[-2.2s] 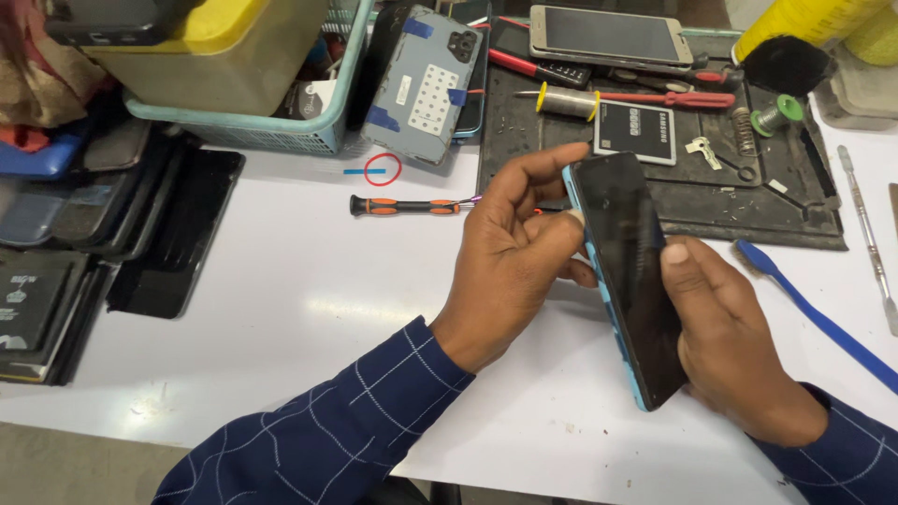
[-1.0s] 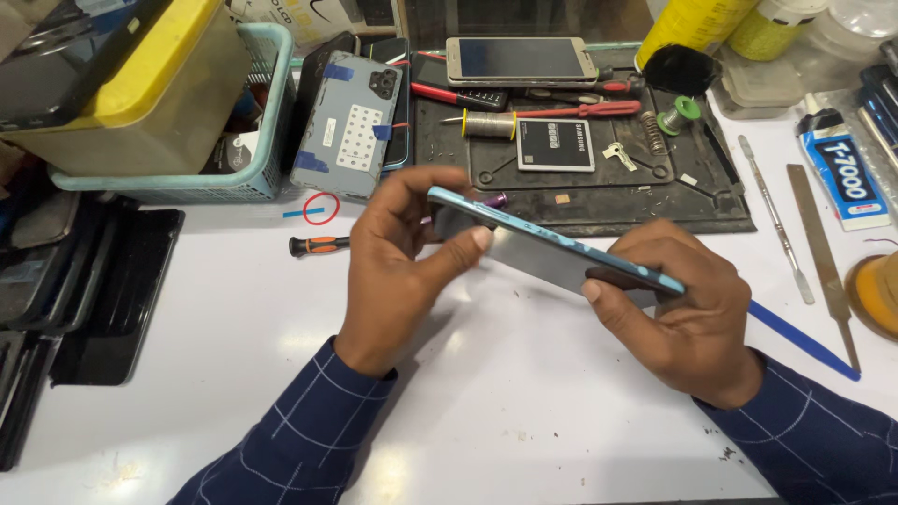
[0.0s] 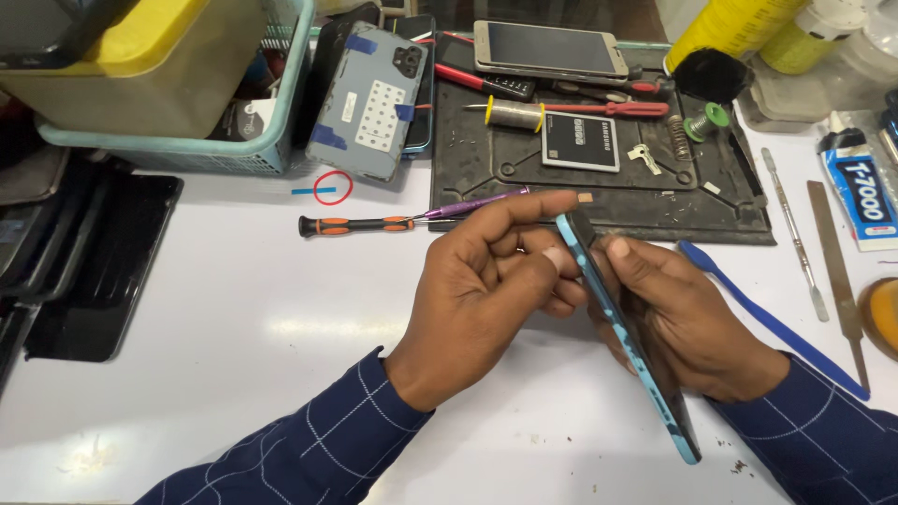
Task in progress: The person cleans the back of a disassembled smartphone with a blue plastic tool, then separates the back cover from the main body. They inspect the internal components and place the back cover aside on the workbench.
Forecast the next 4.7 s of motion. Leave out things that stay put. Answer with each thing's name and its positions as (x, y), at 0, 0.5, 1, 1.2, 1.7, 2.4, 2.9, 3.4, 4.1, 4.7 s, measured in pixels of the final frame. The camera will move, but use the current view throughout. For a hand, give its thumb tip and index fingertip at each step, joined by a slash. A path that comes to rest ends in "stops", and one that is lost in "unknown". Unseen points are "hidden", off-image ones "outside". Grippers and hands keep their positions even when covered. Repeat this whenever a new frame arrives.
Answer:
smartphone main body with black screen: (631, 330) (632, 315) (656, 292) (655, 292) (640, 302) (598, 352) (604, 336) (632, 287) (625, 295) (592, 242)
light blue phone back frame: (626, 341) (609, 334) (633, 274) (634, 278) (607, 273) (565, 366) (568, 341) (603, 287) (592, 294) (554, 240)
left hand: (549, 261)/(567, 196) (553, 256)/(575, 222) (585, 341)/(631, 265) (591, 352)/(637, 272) (582, 312)/(614, 232) (558, 272)/(580, 233) (577, 309)/(592, 204) (590, 315)/(612, 248) (595, 320)/(599, 285) (560, 274)/(564, 251)
right hand: (625, 242)/(589, 281) (649, 240)/(610, 258) (701, 234)/(675, 239) (704, 237)/(674, 249) (686, 231)/(654, 250) (632, 260)/(576, 279) (653, 252)/(588, 255) (687, 214)/(607, 227) (674, 211)/(613, 223) (624, 173)/(576, 198)

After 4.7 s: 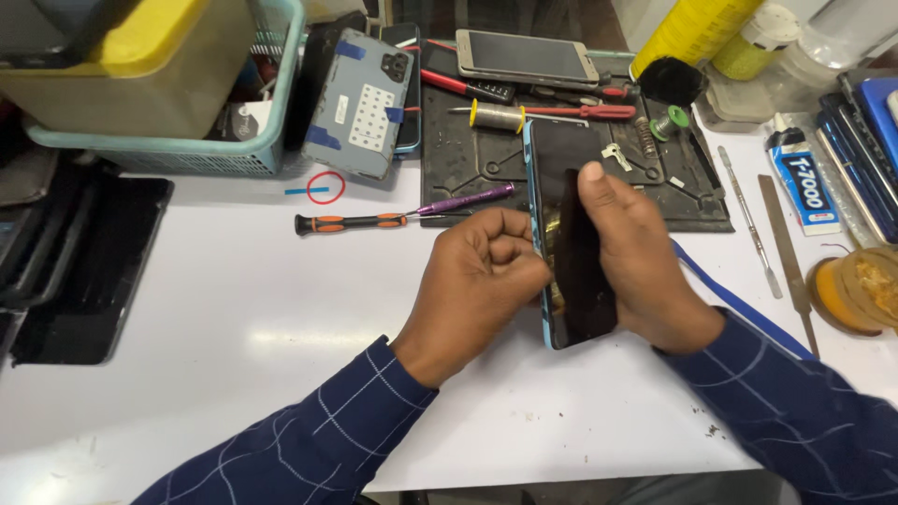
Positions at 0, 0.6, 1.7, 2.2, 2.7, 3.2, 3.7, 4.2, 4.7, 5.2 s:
smartphone main body with black screen: (572, 234) (580, 223) (592, 208) (570, 199) (556, 193) (597, 216) (600, 224) (591, 214) (571, 207) (519, 209)
light blue phone back frame: (537, 234) (546, 221) (571, 183) (550, 177) (470, 205) (517, 224) (529, 235) (509, 219) (543, 245) (500, 239)
left hand: (544, 265)/(547, 244) (552, 295)/(562, 216) (537, 262)/(555, 217) (529, 250)/(535, 184) (512, 216)/(504, 165) (500, 210)/(525, 159) (514, 221)/(530, 170) (514, 235)/(507, 153) (487, 214)/(501, 157) (449, 188)/(439, 118)
right hand: (599, 170)/(556, 194) (624, 166)/(566, 184) (645, 171)/(582, 185) (618, 177)/(564, 183) (639, 141)/(602, 141) (646, 160)/(614, 180) (652, 162)/(625, 179) (658, 156)/(631, 173) (641, 173)/(614, 192) (583, 191)/(550, 219)

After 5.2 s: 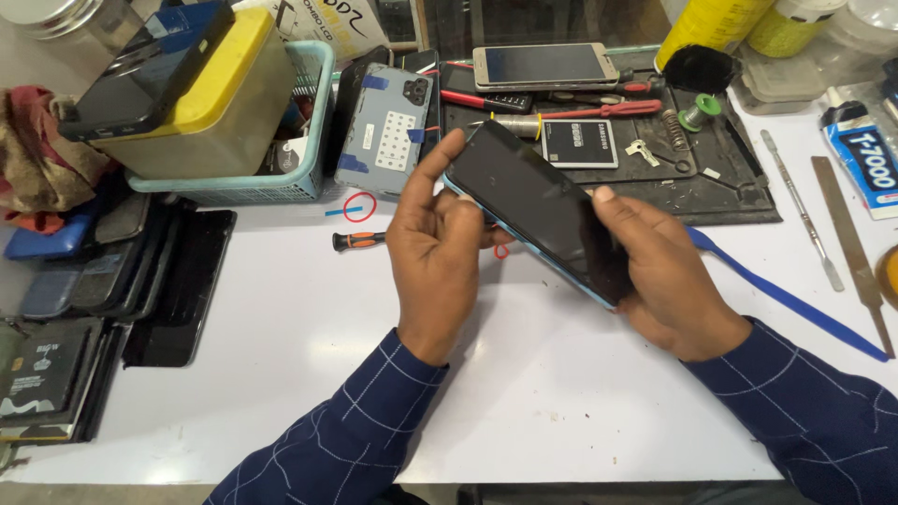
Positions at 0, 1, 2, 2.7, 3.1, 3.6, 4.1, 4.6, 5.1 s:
smartphone main body with black screen: (540, 213) (570, 209) (614, 185) (602, 201) (595, 202) (577, 198) (586, 200) (604, 179) (517, 250)
light blue phone back frame: (523, 244) (536, 212) (575, 183) (570, 186) (564, 180) (551, 168) (560, 177) (573, 164) (481, 256)
left hand: (467, 199)/(455, 135) (551, 253)/(557, 191) (569, 271)/(575, 207) (560, 266)/(558, 208) (546, 255)/(556, 212) (514, 227)/(529, 191) (539, 254)/(539, 181) (580, 295)/(543, 168) (468, 174)/(534, 178)
right hand: (605, 191)/(576, 220) (618, 205)/(568, 239) (653, 195)/(597, 222) (637, 217)/(582, 243) (623, 225)/(569, 249) (596, 225)/(562, 262) (591, 223)/(561, 253) (612, 207)/(569, 235) (553, 286)/(518, 290)

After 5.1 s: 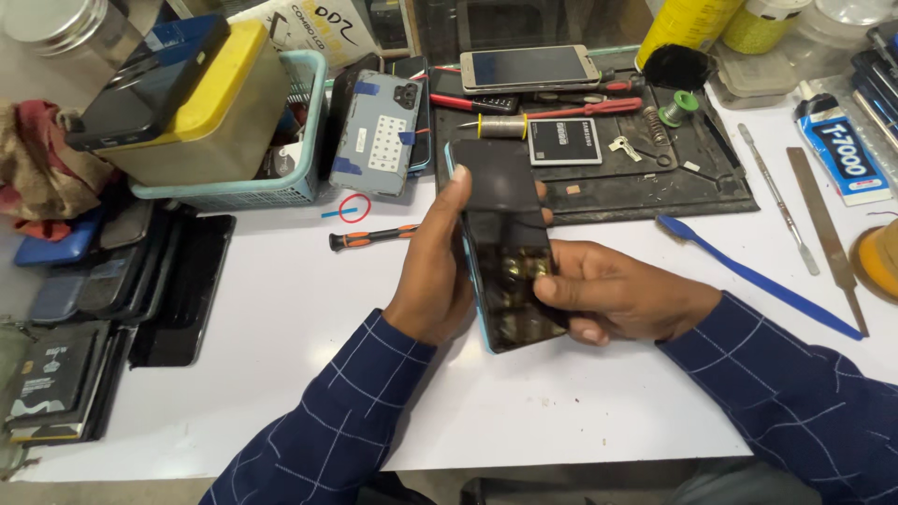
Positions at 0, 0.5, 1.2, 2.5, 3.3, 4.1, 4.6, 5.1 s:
smartphone main body with black screen: (507, 245) (509, 239) (508, 289) (510, 291) (554, 252) (558, 264) (554, 248) (544, 259)
light blue phone back frame: (471, 252) (500, 254) (499, 290) (492, 288) (450, 250) (471, 279) (401, 278) (401, 278)
left hand: (456, 173)/(521, 176) (507, 217)/(497, 166) (523, 213)/(538, 249) (507, 210)/(507, 221) (409, 163)/(459, 182) (442, 192)/(450, 182) (415, 176)/(394, 157) (500, 254)/(492, 161)
right hand: (542, 279)/(509, 284) (546, 274)/(523, 220) (557, 224)/(543, 187) (530, 250)/(515, 248) (582, 226)/(575, 255) (577, 229)/(575, 261) (587, 224)/(593, 251) (582, 241)/(564, 259)

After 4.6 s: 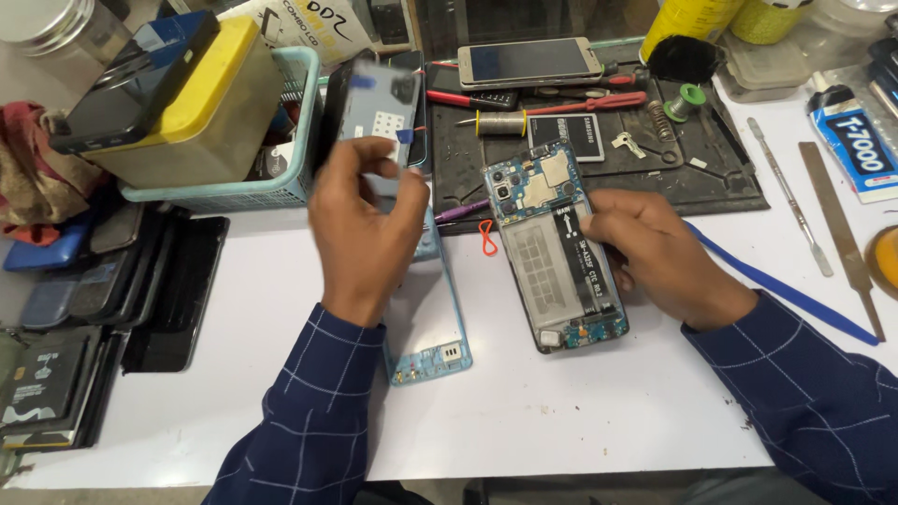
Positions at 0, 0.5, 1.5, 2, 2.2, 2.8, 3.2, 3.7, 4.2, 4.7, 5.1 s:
smartphone main body with black screen: (554, 248) (544, 260) (549, 289) (555, 294) (553, 294) (551, 298) (546, 293) (547, 278) (548, 276) (539, 288) (539, 289)
left hand: (410, 175)/(389, 156) (498, 255)/(489, 159) (530, 247)/(499, 213) (528, 252)/(511, 225) (524, 253)/(507, 228) (525, 261)/(507, 238) (518, 254)/(501, 234) (484, 209)/(476, 177) (477, 245)/(502, 194) (502, 256)/(504, 218) (503, 255)/(503, 220)
right hand: (589, 223)/(595, 251) (583, 241)/(564, 260) (569, 264)/(545, 273) (573, 261)/(546, 275) (565, 261)/(539, 271) (547, 272)/(540, 284) (547, 270)/(532, 272) (567, 236)/(539, 248) (570, 240)/(555, 260) (555, 259)/(548, 269) (557, 259)/(546, 269)

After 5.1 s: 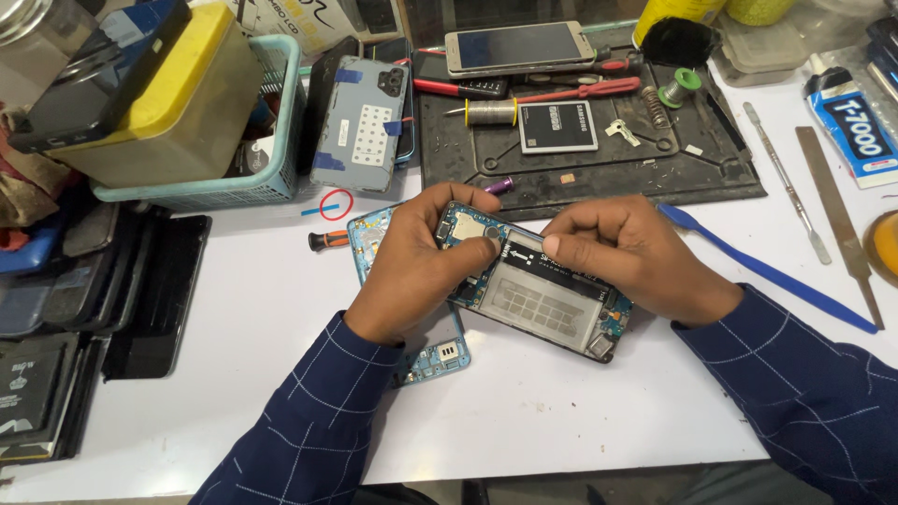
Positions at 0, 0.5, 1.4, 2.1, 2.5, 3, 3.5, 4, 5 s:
smartphone main body with black screen: (533, 282) (499, 232) (498, 230) (518, 222) (520, 212) (537, 229) (497, 202) (503, 200) (506, 194)
left hand: (495, 248)/(495, 212) (444, 204)/(437, 178) (441, 205)/(434, 178) (444, 207)/(441, 169) (453, 216)/(440, 161) (529, 288)/(503, 184) (493, 252)/(460, 155) (489, 253)/(462, 150) (488, 240)/(457, 133)
right hand: (551, 251)/(540, 262) (590, 201)/(543, 192) (579, 208)/(543, 187) (628, 180)/(568, 172) (626, 164)/(584, 183) (639, 157)/(588, 182) (621, 181)/(575, 174) (596, 187)/(576, 183) (560, 228)/(597, 91)

